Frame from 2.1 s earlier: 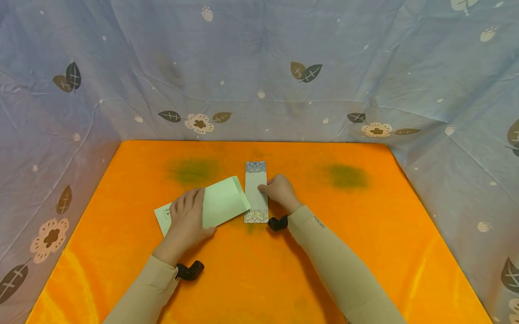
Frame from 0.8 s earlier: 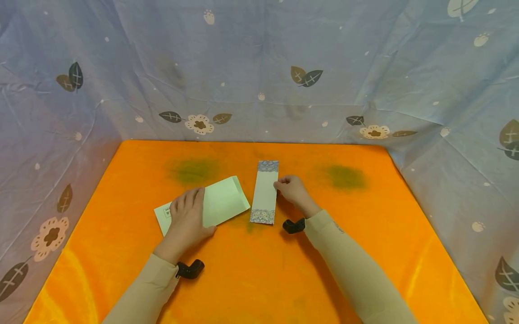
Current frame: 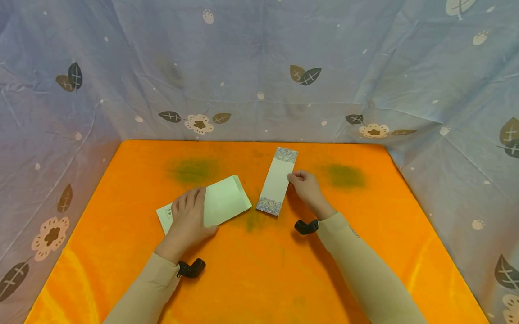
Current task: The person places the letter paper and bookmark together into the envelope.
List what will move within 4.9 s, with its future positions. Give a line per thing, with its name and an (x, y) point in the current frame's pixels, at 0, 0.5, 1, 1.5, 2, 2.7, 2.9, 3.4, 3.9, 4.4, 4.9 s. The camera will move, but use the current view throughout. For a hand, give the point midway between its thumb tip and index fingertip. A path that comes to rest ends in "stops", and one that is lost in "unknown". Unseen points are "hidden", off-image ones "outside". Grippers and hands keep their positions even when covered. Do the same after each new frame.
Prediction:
folded letter paper with patterned ends: (277, 181) (279, 174) (279, 170) (274, 172) (269, 172) (267, 170) (265, 170) (263, 173) (257, 176) (253, 180) (254, 181)
right hand: (289, 176) (291, 172) (292, 170) (287, 172) (281, 173) (278, 174) (277, 174) (274, 178) (271, 182) (267, 187) (279, 179)

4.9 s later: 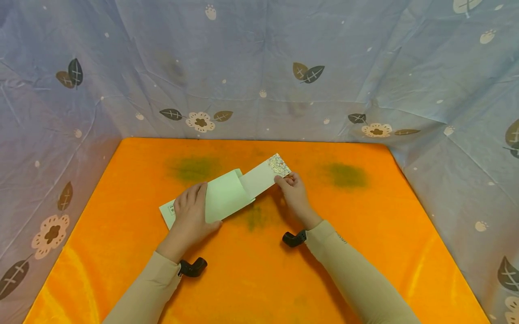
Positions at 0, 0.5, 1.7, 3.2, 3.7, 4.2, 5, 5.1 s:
right hand: (281, 179) (284, 176) (278, 177) (272, 182) (270, 183) (268, 185) (265, 188) (264, 188)

